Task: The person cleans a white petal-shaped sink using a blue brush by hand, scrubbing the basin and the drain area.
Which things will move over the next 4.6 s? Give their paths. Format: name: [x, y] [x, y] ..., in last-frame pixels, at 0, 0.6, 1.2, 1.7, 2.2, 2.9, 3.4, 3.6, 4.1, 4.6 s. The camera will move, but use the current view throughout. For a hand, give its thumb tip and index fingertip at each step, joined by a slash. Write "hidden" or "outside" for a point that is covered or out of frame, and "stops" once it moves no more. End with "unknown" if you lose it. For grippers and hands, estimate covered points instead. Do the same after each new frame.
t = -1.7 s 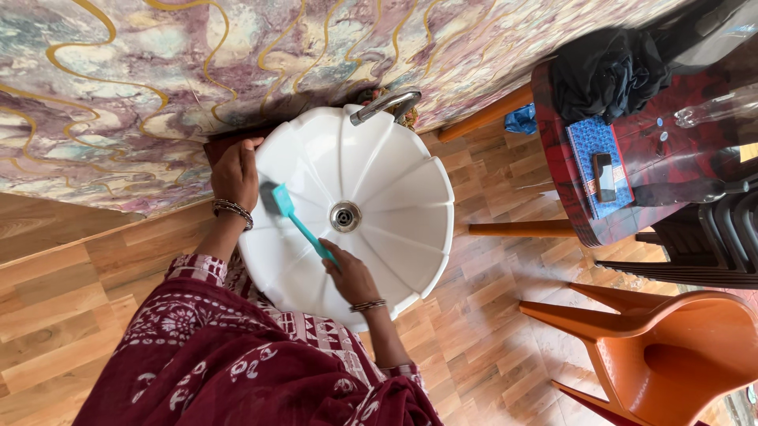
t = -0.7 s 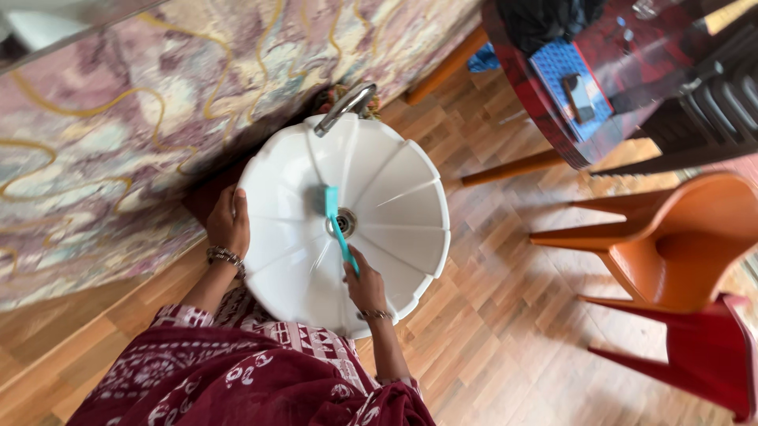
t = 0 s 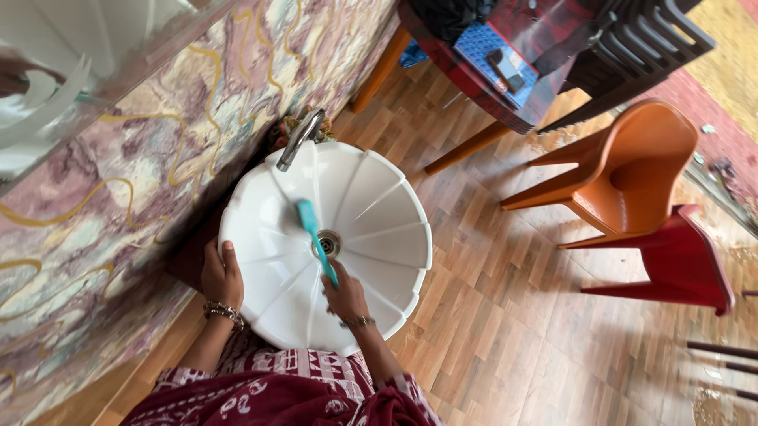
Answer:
turquoise scrub brush: [317, 244] [319, 211] [331, 223] [322, 267] [348, 244] [374, 232] [370, 222] [357, 239] [370, 235] [328, 250]
left hand: [229, 242]/[221, 235] [223, 243]/[218, 236] [218, 244]/[212, 235] outside outside outside outside outside [334, 289]/[336, 268] [331, 252]/[336, 240]
right hand: [322, 277]/[326, 258] [320, 245]/[326, 226] [320, 243]/[329, 234] [317, 279]/[316, 274] [335, 253]/[335, 254] [361, 241]/[362, 236] [358, 235]/[358, 228] [346, 247]/[346, 243] [360, 247]/[358, 241] [344, 293]/[341, 281]

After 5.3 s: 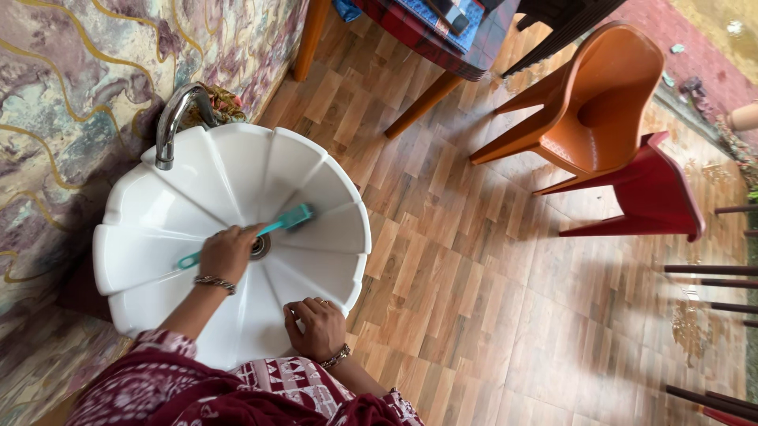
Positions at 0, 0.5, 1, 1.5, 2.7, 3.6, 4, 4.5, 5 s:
turquoise scrub brush: [246, 235] [306, 249] [286, 262] [224, 265] [242, 286] [220, 303] [185, 330] [228, 333] [225, 294]
left hand: [257, 237]/[268, 224] [305, 256]/[319, 240] [284, 265]/[300, 253] [235, 263]/[249, 253] [247, 287]/[261, 278] [230, 301]/[237, 287] [198, 327]/[210, 313] [232, 327]/[245, 317] [228, 291]/[238, 281]
right hand: [288, 309]/[291, 314] [290, 306]/[294, 311] [290, 307]/[297, 314] [289, 307]/[295, 316] [290, 312]/[305, 329] stops

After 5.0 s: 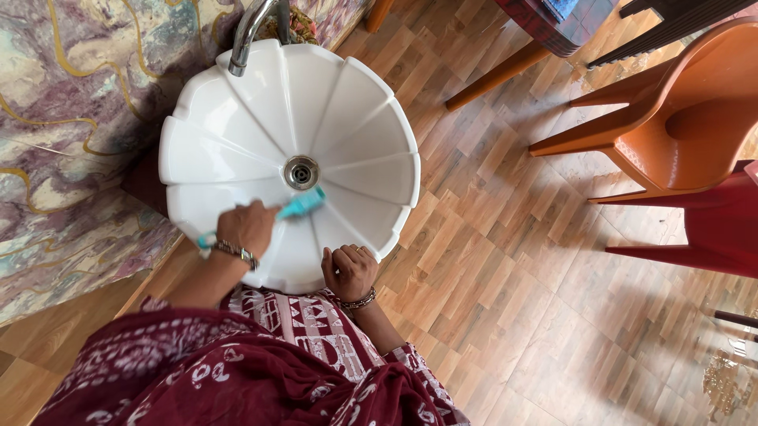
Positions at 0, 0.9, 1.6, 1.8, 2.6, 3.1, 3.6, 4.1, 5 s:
turquoise scrub brush: [263, 220] [322, 211] [374, 224] [325, 232] [370, 239] [325, 194] [364, 229] [377, 236] [317, 206]
left hand: [266, 218]/[277, 211] [316, 223]/[316, 200] [229, 184]/[227, 157] [186, 163]/[173, 126] [184, 131]/[161, 86] [180, 133]/[160, 92] stops
right hand: [327, 248]/[339, 268] [320, 243]/[332, 238] [375, 254]/[385, 236] [333, 261]/[342, 242] [379, 269]/[386, 253] [346, 217]/[346, 201] [371, 244]/[375, 229] [384, 252]/[393, 249] [327, 233]/[335, 221]

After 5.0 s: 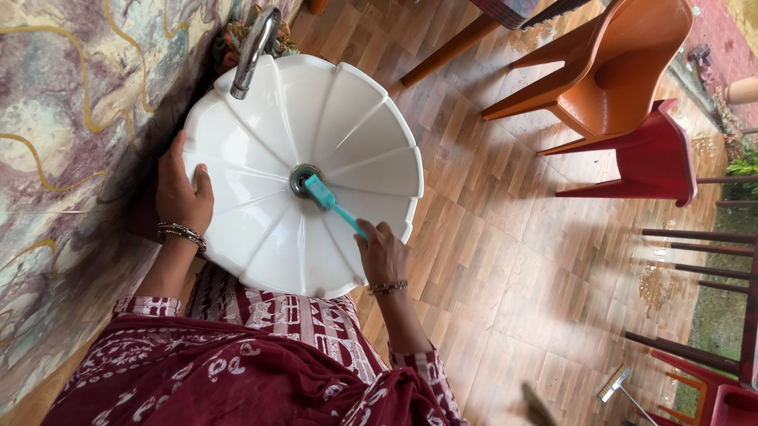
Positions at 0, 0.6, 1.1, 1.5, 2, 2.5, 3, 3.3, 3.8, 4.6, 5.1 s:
turquoise scrub brush: [343, 214] [349, 230] [379, 272] [357, 250] [331, 231] [323, 246] [297, 275] [305, 240] [291, 233] [261, 240] [291, 210]
left hand: [202, 166]/[180, 131] [205, 169]/[185, 136] [204, 170]/[183, 134] [204, 170]/[183, 134] [204, 169]/[184, 133] [202, 168]/[182, 132] [202, 167]/[181, 132] [202, 168]/[180, 132] [203, 168]/[180, 133] [190, 160]/[180, 134] [183, 158]/[179, 137]
right hand: [358, 238]/[362, 226] [362, 254]/[365, 241] [386, 294]/[385, 281] [359, 279]/[355, 264] [334, 264]/[333, 254] [317, 276]/[314, 262] [296, 302]/[296, 288] [297, 277]/[295, 261] [277, 272]/[277, 255] [255, 268]/[254, 252] [277, 232]/[275, 221]

